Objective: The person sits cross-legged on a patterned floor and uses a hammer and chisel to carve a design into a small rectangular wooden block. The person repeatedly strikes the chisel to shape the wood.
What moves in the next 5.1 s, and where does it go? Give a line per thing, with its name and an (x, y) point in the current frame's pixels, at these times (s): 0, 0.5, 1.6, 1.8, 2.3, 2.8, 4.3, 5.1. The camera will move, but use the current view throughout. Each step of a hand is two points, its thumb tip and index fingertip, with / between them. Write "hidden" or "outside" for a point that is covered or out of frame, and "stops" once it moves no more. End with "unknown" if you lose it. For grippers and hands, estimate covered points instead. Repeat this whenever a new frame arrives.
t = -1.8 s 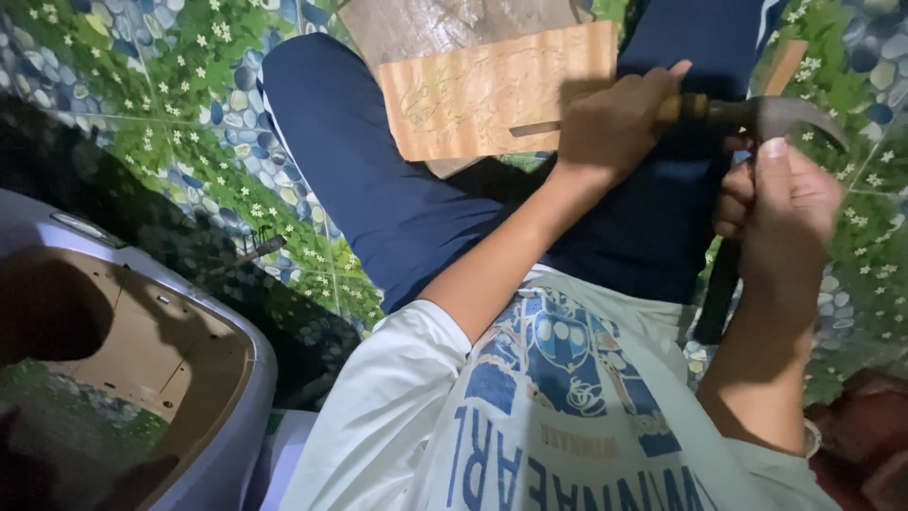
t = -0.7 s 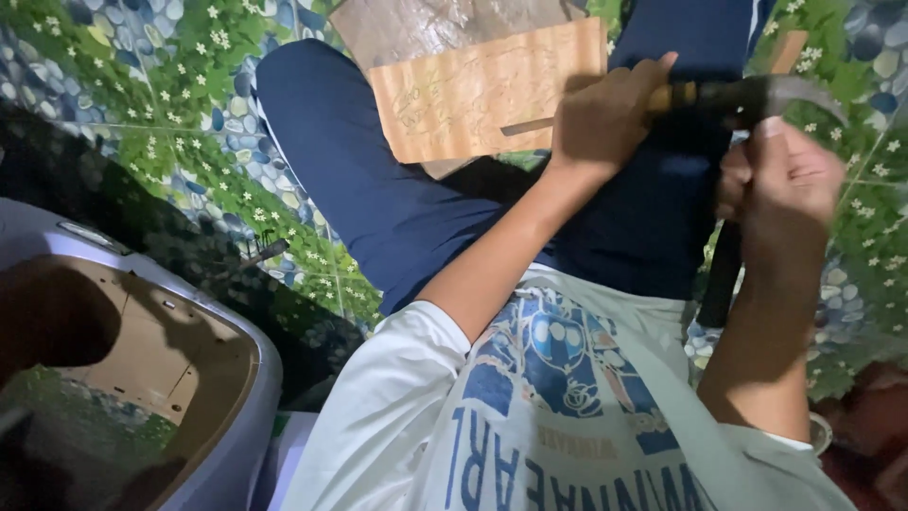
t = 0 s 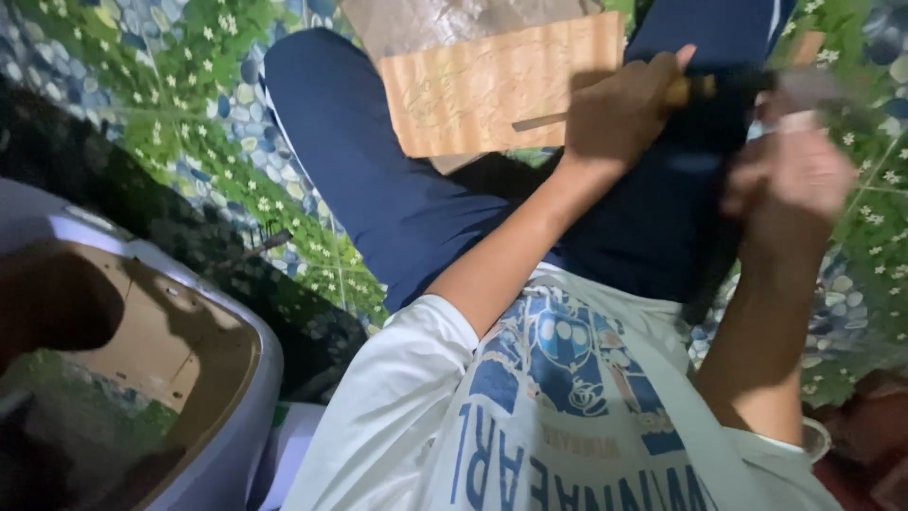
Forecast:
claw hammer with black grip: (792, 104) (808, 99) (761, 107) (827, 98) (824, 95) (809, 95) (755, 105) (746, 109)
left hand: (660, 72)/(674, 59) (662, 72)/(673, 56) (677, 62)/(658, 71) (663, 67)/(660, 72) (675, 58)/(653, 77) (676, 59)/(656, 74) (660, 57)/(665, 50) (667, 43)/(649, 62)
right hand: (818, 115)/(771, 123) (815, 116)/(768, 122) (794, 108)/(750, 139) (817, 115)/(773, 119) (814, 111)/(764, 121) (806, 105)/(768, 116) (776, 108)/(742, 136) (768, 106)/(734, 136)

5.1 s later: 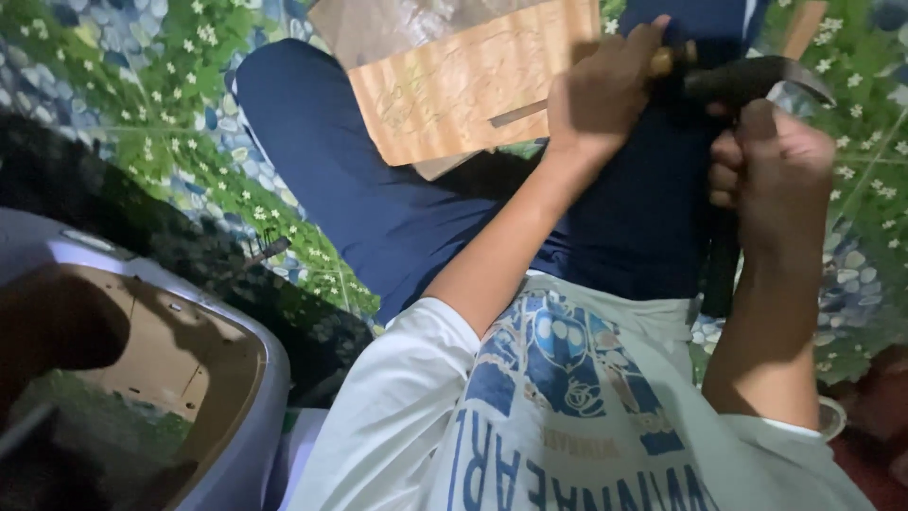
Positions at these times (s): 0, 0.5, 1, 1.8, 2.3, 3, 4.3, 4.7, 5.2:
claw hammer with black grip: (746, 91) (759, 79) (751, 85) (755, 77) (754, 70) (822, 54) (797, 45) (767, 66) (797, 97)
chisel with wooden handle: (594, 85) (594, 84) (594, 82) (594, 81) (592, 75) (596, 71) (582, 71) (586, 92) (598, 105)
left hand: (660, 22)/(641, 43) (643, 36)/(657, 25) (648, 36)/(651, 20) (645, 34)/(653, 23) (643, 29)/(642, 31) (641, 38)/(647, 22) (624, 49)/(632, 24) (652, 42)/(642, 48) (646, 76)/(671, 49)
right hand: (770, 87)/(735, 120) (778, 84)/(753, 136) (785, 89)/(735, 147) (776, 80)/(741, 110) (789, 76)/(741, 113) (805, 75)/(766, 96) (793, 65)/(749, 85) (780, 77)/(735, 97) (807, 112)/(760, 108)

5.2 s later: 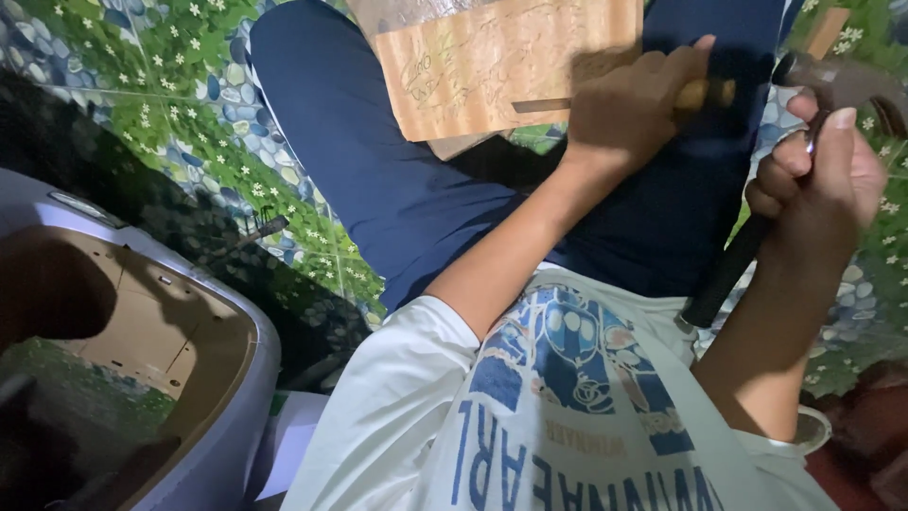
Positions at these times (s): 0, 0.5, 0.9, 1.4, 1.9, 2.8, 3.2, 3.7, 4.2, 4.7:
claw hammer with black grip: (836, 98) (851, 101) (855, 101) (853, 129) (857, 123) (802, 123) (878, 101) (829, 111) (807, 111) (809, 106)
chisel with wooden handle: (624, 99) (644, 113) (637, 110) (636, 105) (633, 99) (633, 98) (637, 92) stops
left hand: (675, 73)/(706, 44) (709, 95)/(732, 61) (708, 89)/(723, 63) (684, 75)/(723, 50) (686, 73)/(715, 46) (695, 61)/(717, 45) (684, 60)/(716, 44) (689, 59)/(712, 39) (680, 74)/(712, 37) (684, 55)/(714, 33)
right hand: (846, 113)/(794, 108) (865, 119)/(815, 108) (866, 121)/(816, 112) (850, 148)/(806, 160) (847, 141)/(798, 147) (817, 136)/(774, 176) (868, 123)/(816, 122) (831, 126)/(802, 155) (825, 120)/(788, 151) (830, 117)/(791, 147)

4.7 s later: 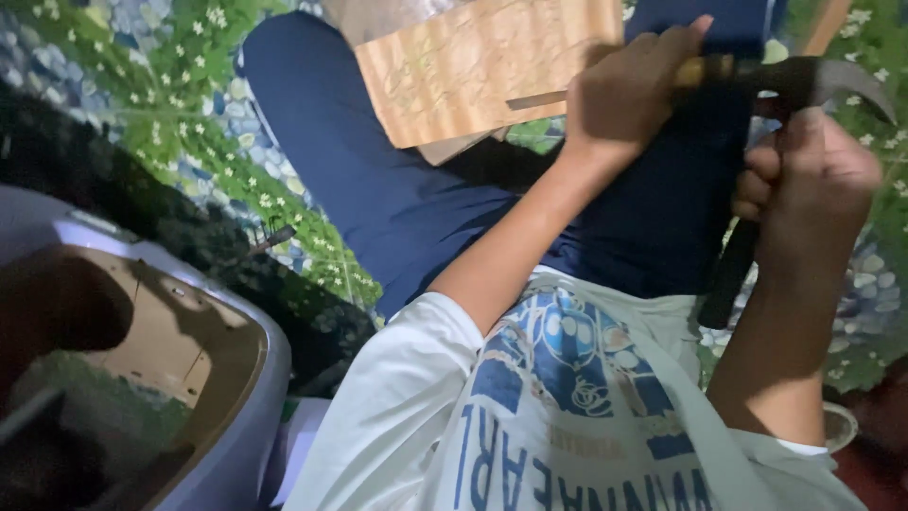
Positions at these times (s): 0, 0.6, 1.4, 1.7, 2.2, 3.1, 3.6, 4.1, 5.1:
claw hammer with black grip: (799, 94) (862, 81) (856, 84) (862, 85) (825, 79) (872, 67) (846, 68) (813, 73) (786, 85)
left hand: (671, 48)/(699, 24) (679, 41)/(690, 31) (669, 47)/(679, 28) (682, 39)/(682, 29) (687, 47)/(674, 36) (658, 44)/(679, 20) (659, 52)/(675, 24) (669, 45)/(674, 30) (656, 55)/(677, 23)
right hand: (821, 104)/(782, 137) (859, 104)/(815, 114) (846, 111)/(813, 117) (851, 114)/(816, 141) (827, 98)/(793, 146) (855, 91)/(806, 107) (837, 90)/(788, 101) (819, 94)/(788, 139) (818, 97)/(763, 150)

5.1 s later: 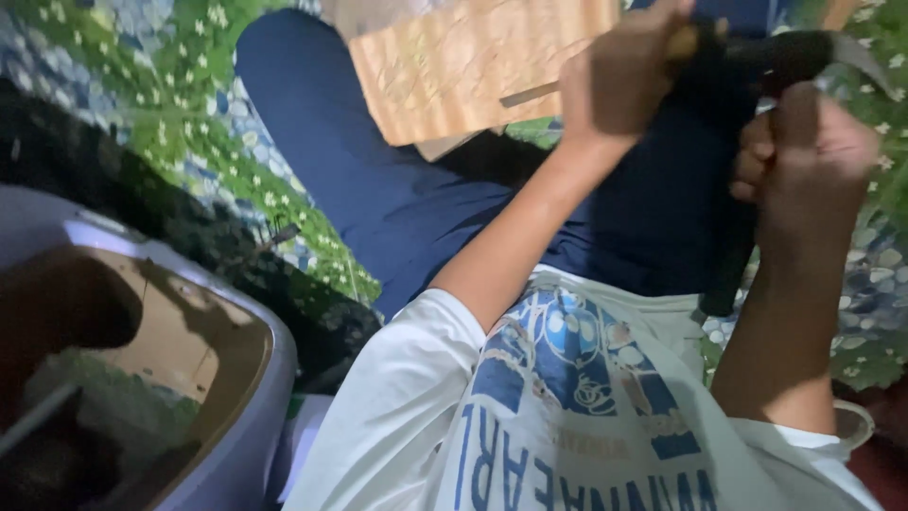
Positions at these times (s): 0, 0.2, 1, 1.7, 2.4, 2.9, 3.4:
claw hammer with black grip: (794, 68) (860, 48) (877, 38) (817, 60) (851, 38) (864, 43) (842, 52)
right hand: (829, 79)/(770, 137) (851, 77)/(809, 94) (860, 72)/(808, 83) (828, 73)/(799, 121) (846, 69)/(801, 69) (847, 75)/(802, 109) (845, 71)/(807, 111)

